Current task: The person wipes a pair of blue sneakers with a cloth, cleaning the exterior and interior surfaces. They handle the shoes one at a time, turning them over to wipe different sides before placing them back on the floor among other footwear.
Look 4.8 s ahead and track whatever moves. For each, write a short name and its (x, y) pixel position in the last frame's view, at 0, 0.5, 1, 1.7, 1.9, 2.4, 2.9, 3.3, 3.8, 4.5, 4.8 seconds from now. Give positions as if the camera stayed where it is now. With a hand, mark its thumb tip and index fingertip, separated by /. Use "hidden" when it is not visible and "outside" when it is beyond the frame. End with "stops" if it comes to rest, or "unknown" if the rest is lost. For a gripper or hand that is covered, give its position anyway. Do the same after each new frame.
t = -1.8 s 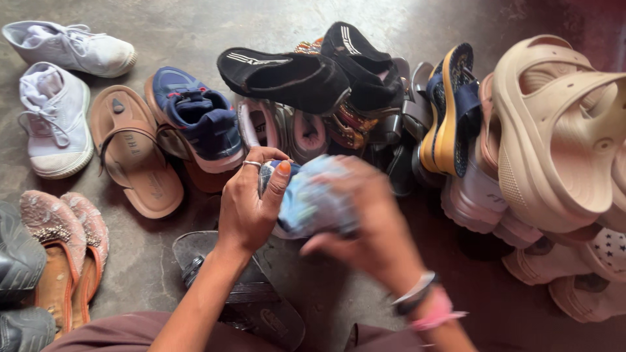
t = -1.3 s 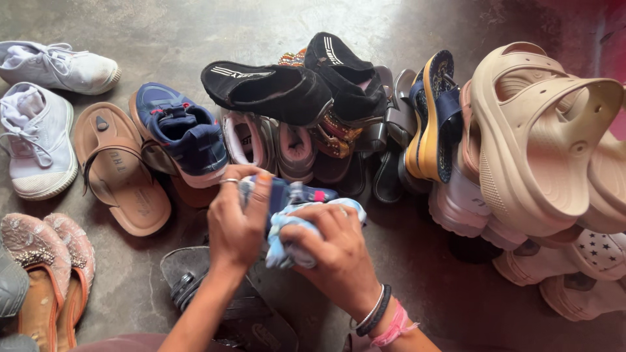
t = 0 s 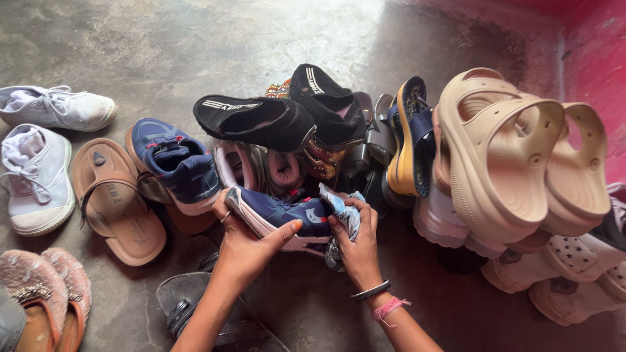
navy blue sneaker: (284, 220) (264, 209) (280, 226) (271, 229) (210, 203) (94, 201) (111, 192) (116, 191) (116, 199) stops
light blue patterned cloth: (342, 217) (308, 221) (357, 219) (355, 236) (351, 235) (356, 229) (347, 226) (342, 231) (321, 234) (308, 237) (333, 220)
black strappy sandal: (210, 318) (210, 318) (210, 318) (210, 318) (210, 318) (210, 318) (210, 318) (210, 318) (210, 318) (251, 285) (323, 262)
left hand: (296, 225)/(235, 190) (298, 224)/(234, 186) (291, 215)/(238, 186) (267, 209)/(226, 164) (148, 162)/(162, 155) (5, 145)/(6, 143) (142, 181)/(52, 165) (156, 184)/(85, 154) (182, 286)/(171, 256) (221, 271)/(221, 259) (291, 244)/(291, 214)
right hand: (332, 217)/(346, 201) (301, 249)/(302, 216) (346, 213)/(354, 201) (342, 230)/(349, 208) (344, 225)/(348, 201) (350, 215)/(361, 193) (336, 224)/(350, 196) (330, 236)/(337, 205) (321, 246)/(319, 213) (326, 255)/(304, 229) (343, 237)/(331, 206)

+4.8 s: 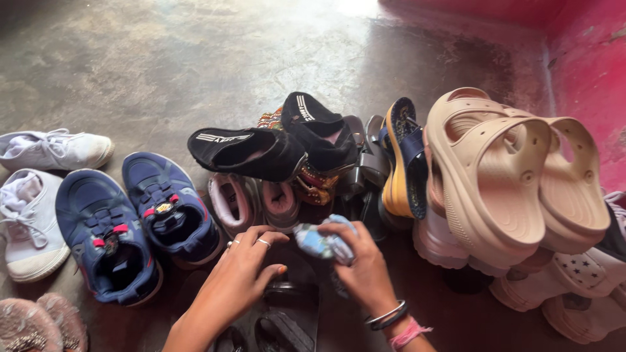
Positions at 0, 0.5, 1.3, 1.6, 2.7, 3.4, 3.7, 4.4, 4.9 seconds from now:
light blue patterned cloth: (325, 242) (297, 281) (305, 249) (307, 254) (314, 265) (327, 244) (277, 262) (300, 249) (277, 280)
black strappy sandal: (284, 308) (278, 319) (299, 309) (305, 324) (307, 291) (311, 279) (295, 309) (249, 276) (239, 265)
left hand: (283, 270)/(282, 239) (263, 330)/(255, 273) (283, 294)/(272, 269) (296, 296)/(290, 250) (293, 304)/(287, 252) (289, 289)/(287, 246) (285, 273)/(273, 237) (236, 255)/(216, 211) (245, 261)/(248, 213)
right hand: (336, 259)/(321, 229) (305, 306)/(288, 273) (307, 274)/(307, 228) (291, 272)/(292, 241) (310, 267)/(313, 241) (326, 251)/(327, 224) (282, 284)/(278, 248) (307, 273)/(308, 233) (280, 312)/(262, 279)

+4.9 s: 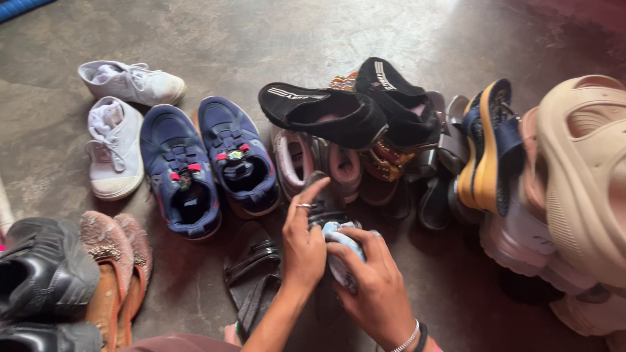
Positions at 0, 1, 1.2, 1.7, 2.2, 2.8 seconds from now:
light blue patterned cloth: (342, 252) (371, 234) (378, 231) (399, 234) (374, 278) (367, 248)
black strappy sandal: (326, 230) (347, 284) (348, 289) (345, 260) (274, 212) (326, 235)
left hand: (313, 227)/(324, 181) (350, 260)/(365, 230) (345, 262)/(363, 227) (337, 245)/(345, 231) (248, 206)/(224, 181) (333, 237)/(298, 209)
right hand: (340, 284)/(330, 248) (357, 254)/(352, 232) (362, 241)/(361, 217) (385, 223)/(398, 195) (358, 272)/(362, 233) (350, 266)/(355, 224)

